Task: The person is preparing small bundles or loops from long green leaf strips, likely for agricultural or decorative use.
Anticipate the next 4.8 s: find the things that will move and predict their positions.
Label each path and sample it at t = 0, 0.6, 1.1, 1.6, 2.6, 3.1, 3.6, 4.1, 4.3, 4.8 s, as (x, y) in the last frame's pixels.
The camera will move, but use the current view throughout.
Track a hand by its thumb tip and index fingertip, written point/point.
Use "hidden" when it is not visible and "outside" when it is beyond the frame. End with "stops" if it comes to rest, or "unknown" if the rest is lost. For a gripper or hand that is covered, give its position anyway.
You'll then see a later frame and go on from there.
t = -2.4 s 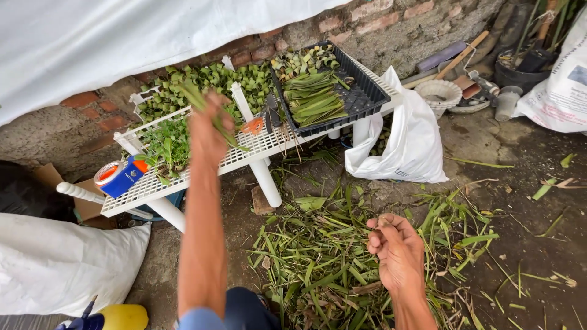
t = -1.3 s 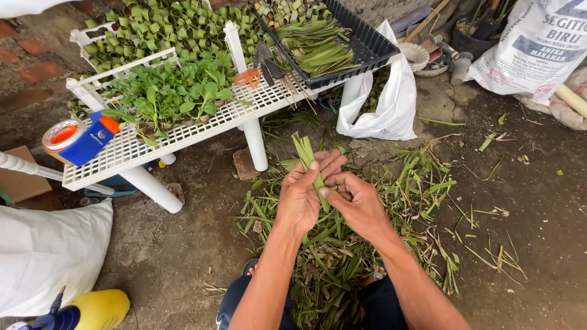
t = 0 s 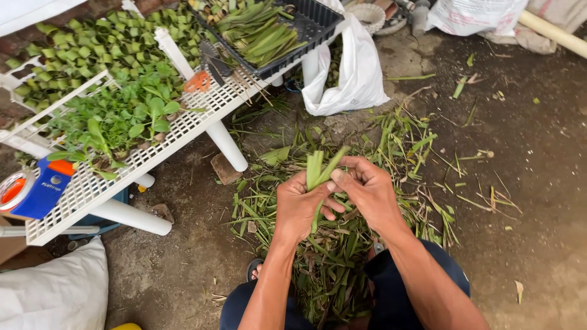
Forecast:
bunch of green leaf strips: (315, 174) (327, 174) (322, 178) (308, 179) (302, 181) (313, 190) (307, 188) (297, 187) (298, 189) (290, 183)
single green leaf strip: (330, 169) (337, 192) (338, 194) (333, 189) (323, 198) (333, 205) (339, 181) (329, 190) (329, 189) (339, 186)
left hand: (336, 184)/(334, 175) (340, 181)/(346, 191) (340, 185)/(339, 189) (341, 185)/(326, 184) (326, 183)/(322, 189) (338, 198)/(336, 195) (334, 194)/(333, 193) (320, 184)/(320, 175) (317, 183)/(319, 177) (308, 175)/(319, 175)
right hand: (336, 171)/(333, 162) (353, 160)/(352, 167) (346, 168)/(345, 174) (338, 181)/(338, 176) (342, 180)/(337, 163) (342, 174)/(336, 168) (352, 170)/(351, 165) (329, 192)/(332, 190) (329, 188)/(335, 187) (335, 186)/(338, 180)

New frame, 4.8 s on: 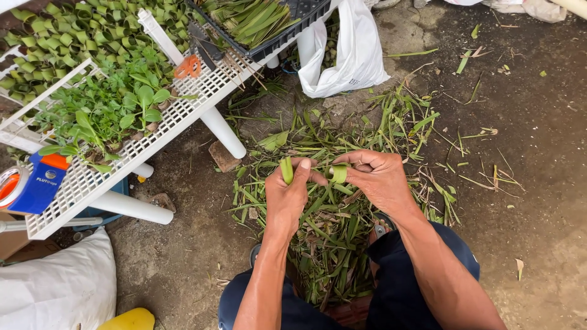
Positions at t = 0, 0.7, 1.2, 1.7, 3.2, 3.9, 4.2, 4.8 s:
bunch of green leaf strips: (287, 172) (298, 173) (283, 172) (297, 178) (292, 177) (313, 187) (295, 176) (304, 185)
single green leaf strip: (338, 173) (329, 180) (315, 168) (322, 162) (321, 193) (345, 189) (337, 172) (332, 176)
left hand: (305, 164)/(317, 163) (326, 176)/(322, 179) (312, 167)/(312, 166) (317, 169)/(319, 166) (320, 169)/(322, 179) (344, 191)/(341, 184) (318, 174)/(326, 164) (318, 182)/(322, 165)
right hand: (334, 174)/(337, 168) (336, 174)/(324, 168) (334, 168)/(335, 161) (328, 168)/(324, 162) (335, 179)/(325, 167) (355, 159)/(352, 151) (337, 172)/(336, 165) (330, 175)/(336, 175)

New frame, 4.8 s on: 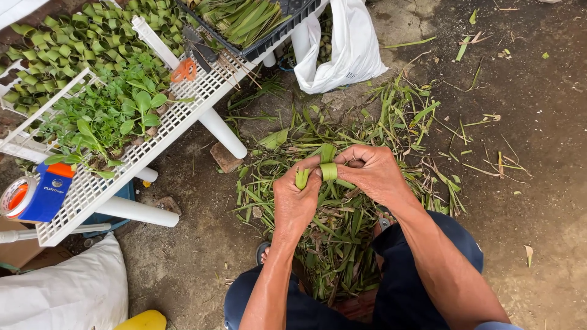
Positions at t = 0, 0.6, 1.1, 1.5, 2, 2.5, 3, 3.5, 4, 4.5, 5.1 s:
bunch of green leaf strips: (302, 180) (296, 171) (300, 175) (292, 172) (276, 171) (290, 173) (306, 182) (283, 169) (289, 172) stops
single green leaf strip: (328, 170) (332, 176) (331, 171) (328, 170) (312, 159) (319, 159) (327, 162) (318, 158) (322, 162) (319, 166) (320, 158)
left hand: (315, 177)/(318, 159) (327, 169)/(320, 163) (334, 174)/(330, 168) (328, 177)/(322, 171) (311, 168)/(307, 162) (323, 167)/(318, 156) (318, 178)/(324, 165) (316, 170)/(312, 160) (317, 173)/(318, 163) (314, 176)/(315, 168) (321, 168)/(318, 159)

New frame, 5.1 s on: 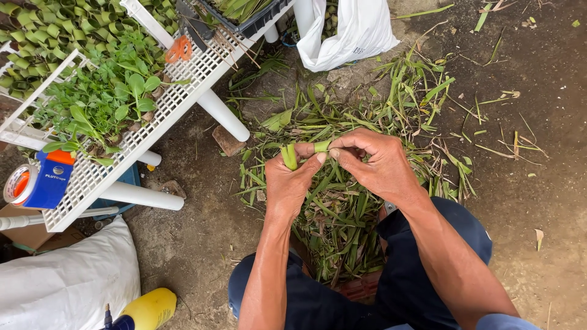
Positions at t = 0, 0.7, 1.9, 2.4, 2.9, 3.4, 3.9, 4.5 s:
bunch of green leaf strips: (290, 159) (326, 164) hidden (150, 129) (106, 229) (101, 242) (103, 231) (100, 228)
single green leaf strip: (322, 147) (329, 133) hidden hidden hidden hidden hidden hidden
left hand: (323, 156)/(320, 147) (328, 141)/(329, 139) outside (140, 110)/(141, 98) (102, 209)/(109, 196) (108, 223)/(124, 209) (108, 212)/(120, 202) (101, 208)/(113, 199)
right hand: (337, 152)/(330, 147) (348, 142)/(348, 135) (344, 147)/(343, 145) (298, 165)/(303, 155) (201, 48)/(200, 43) (228, 41)/(223, 51) (221, 43)/(212, 48) (229, 66)/(237, 70)

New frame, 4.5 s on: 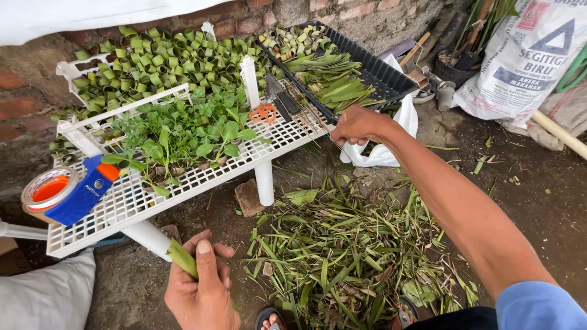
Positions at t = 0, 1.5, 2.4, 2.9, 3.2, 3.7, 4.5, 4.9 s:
bunch of green leaf strips: (190, 264) (188, 257) (189, 254) (193, 257) (214, 247) (307, 242) (418, 243) (401, 242)
thin brown stick: hidden hidden hidden (308, 121) (332, 158) (372, 244) (480, 220) (448, 238)
left hand: (203, 242)/(210, 233) (203, 236)/(209, 228) (205, 234)/(213, 226) (211, 236)/(219, 230) (236, 235)/(241, 225) (340, 236)/(340, 229) (439, 251)/(444, 256) (424, 239)/(420, 224)
right hand: (334, 139)/(341, 145) (305, 117)/(309, 122) (313, 126)/(307, 116) (319, 132)/(327, 119) (360, 175)/(365, 181) (415, 264)/(417, 266) (488, 212)/(478, 204) (470, 253)/(458, 235)

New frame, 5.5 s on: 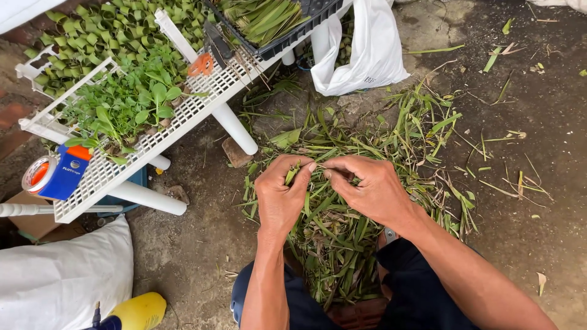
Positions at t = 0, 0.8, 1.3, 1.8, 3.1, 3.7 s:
bunch of green leaf strips: (292, 174) (311, 181) (268, 180) (285, 179) (281, 180) (295, 172)
thin brown stick: (319, 167) (314, 164) (296, 178) (317, 151) (324, 150) (331, 154)
left hand: (311, 164)/(313, 162) (297, 170)/(313, 165) (291, 177)/(293, 176) (297, 176)/(297, 191) (280, 165)/(291, 155) (294, 165)/(305, 163)
right hand: (331, 174)/(320, 165) (315, 166)/(308, 162) (304, 173)/(294, 172) (330, 137)/(327, 137) (329, 158)/(317, 153) (332, 146)/(328, 138)

